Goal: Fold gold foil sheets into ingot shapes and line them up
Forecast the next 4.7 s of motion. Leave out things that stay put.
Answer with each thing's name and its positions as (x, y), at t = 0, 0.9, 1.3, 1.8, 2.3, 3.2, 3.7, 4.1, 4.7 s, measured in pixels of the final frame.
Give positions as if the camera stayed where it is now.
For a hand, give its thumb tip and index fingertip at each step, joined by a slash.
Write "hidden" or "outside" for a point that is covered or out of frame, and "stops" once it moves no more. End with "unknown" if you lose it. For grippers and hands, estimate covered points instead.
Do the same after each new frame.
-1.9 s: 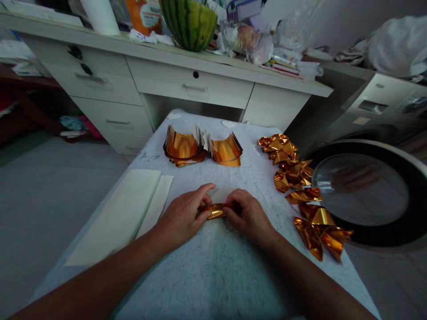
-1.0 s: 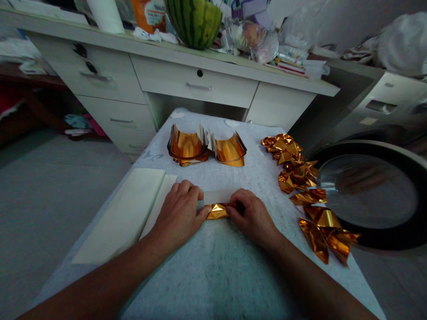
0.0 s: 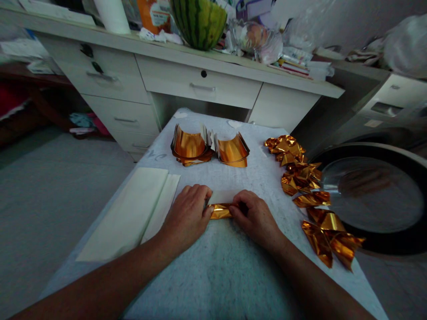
left hand: (208, 207)/(211, 203) (208, 207)/(210, 203) (208, 206)/(209, 203) (208, 205)/(209, 202) (208, 206)/(209, 202) (215, 211)/(217, 216) (222, 231)/(224, 214) (223, 236)/(224, 214) (221, 235)/(225, 216)
right hand: (233, 207)/(234, 210) (232, 206)/(233, 209) (232, 206)/(234, 209) (232, 206)/(233, 209) (232, 206)/(233, 209) (232, 206)/(233, 208) (239, 202)/(237, 194) (242, 204)/(240, 196) (230, 208)/(221, 207)

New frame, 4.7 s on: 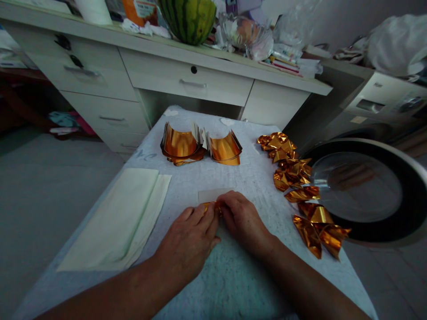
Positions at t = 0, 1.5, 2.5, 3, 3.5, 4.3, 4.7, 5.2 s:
left hand: (215, 234)/(219, 214) (203, 244)/(207, 222) (206, 235)/(208, 227) (210, 215)/(212, 213) (201, 206)/(211, 204) (204, 209)/(213, 206) (213, 223)/(216, 216) (213, 213)/(214, 218)
right hand: (223, 206)/(215, 205) (222, 212)/(216, 182) (248, 208)/(238, 181) (234, 212)/(227, 208) (236, 212)/(228, 205) (223, 219)/(218, 220) (222, 218)/(223, 219) (226, 214)/(226, 216)

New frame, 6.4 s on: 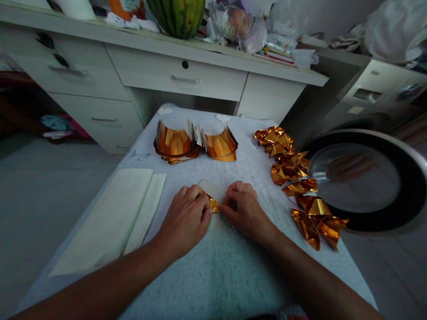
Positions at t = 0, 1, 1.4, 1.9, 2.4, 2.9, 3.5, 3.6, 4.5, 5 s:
gold foil sheet with white backing: (214, 201) (214, 200) (213, 201) (216, 201) (215, 201) (209, 199) (208, 192) (209, 190) (217, 204) (221, 214)
left hand: (208, 207)/(207, 213) (210, 208)/(219, 207) (207, 209)/(219, 206) (207, 208)/(219, 206) (207, 209)/(219, 206) (198, 195)/(202, 178) (201, 191)/(197, 172) (201, 191)/(196, 170) (206, 203)/(219, 189) (212, 208)/(226, 201)
right hand: (222, 207)/(226, 210) (218, 206)/(222, 193) (223, 207)/(224, 188) (234, 209)/(226, 186) (223, 207)/(226, 186) (224, 208)/(226, 186) (235, 191)/(239, 172) (235, 190)/(235, 176) (222, 202)/(221, 196) (224, 203)/(222, 202)

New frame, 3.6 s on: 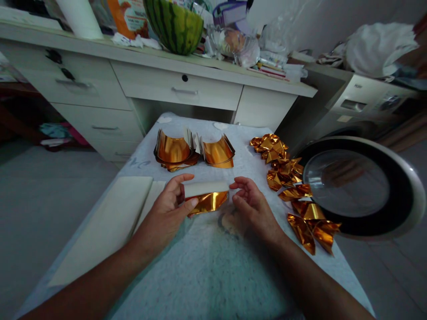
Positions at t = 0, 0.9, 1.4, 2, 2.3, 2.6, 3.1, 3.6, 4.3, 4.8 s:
gold foil sheet with white backing: (207, 196) (215, 210) (219, 221) (222, 220) (223, 222) (222, 222) (219, 215) (216, 212) stops
left hand: (200, 197)/(195, 177) (204, 209)/(217, 196) (210, 214)/(223, 207) (212, 224)/(224, 218) (215, 245)/(225, 231) (220, 243)/(221, 237) (217, 238)/(218, 241) (213, 238)/(216, 232) (211, 228)/(209, 236) (209, 230)/(207, 235)
right hand: (232, 196)/(233, 182) (220, 208)/(219, 202) (222, 209)/(219, 208) (233, 208)/(220, 203) (234, 217)/(225, 217) (235, 236)/(227, 226) (228, 236)/(223, 229) (221, 230)/(218, 225) (221, 226)/(218, 223) (216, 223)/(219, 226)

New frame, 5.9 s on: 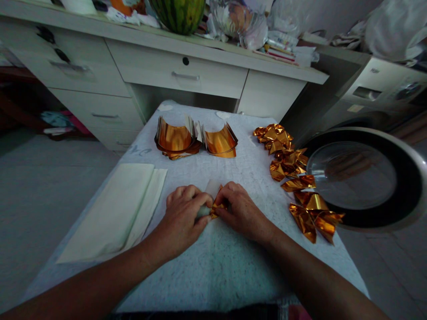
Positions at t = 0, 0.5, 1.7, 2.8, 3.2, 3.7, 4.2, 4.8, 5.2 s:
gold foil sheet with white backing: (213, 203) (214, 203) (216, 204) (216, 204) (216, 204) (217, 201) (214, 199) (216, 189) (213, 190)
left hand: (206, 215)/(211, 209) (206, 216)/(215, 209) (208, 215)/(215, 209) (207, 218)/(214, 210) (207, 218)/(216, 209) (213, 212)/(214, 210) (211, 211)/(209, 176) (203, 191)/(194, 166) (202, 188)/(200, 188)
right hand: (217, 209)/(216, 207) (215, 208)/(218, 205) (216, 210)/(218, 204) (226, 206)/(211, 192) (228, 207)/(219, 195) (222, 194)/(222, 185) (222, 196)/(218, 185) (224, 198)/(227, 195) (221, 199)/(222, 198)

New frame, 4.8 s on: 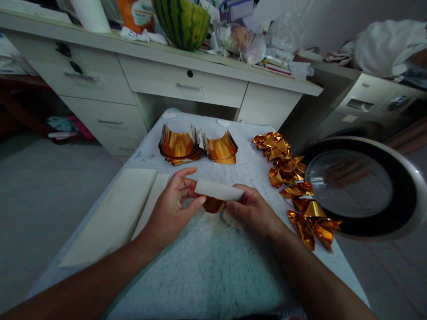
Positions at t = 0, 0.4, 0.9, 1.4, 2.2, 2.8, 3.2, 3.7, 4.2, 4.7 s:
gold foil sheet with white backing: (217, 195) (214, 196) (213, 191) (210, 198) (208, 205) stops
left hand: (204, 196)/(196, 172) (203, 193)/(201, 193) (207, 198)/(207, 183) (203, 195)/(211, 183) (204, 203)/(216, 197) (200, 209)/(207, 208) (201, 211)/(205, 214) (203, 215)/(206, 214) (199, 209)/(206, 215) (203, 214)/(209, 213)
right hand: (225, 204)/(227, 200) (221, 204)/(222, 204) (218, 201)/(225, 198) (233, 210)/(216, 198) (212, 217)/(210, 218) (211, 213)/(212, 215) (212, 211)/(212, 215) (212, 211)/(212, 213) (211, 212)/(212, 213) (212, 211)/(215, 209)

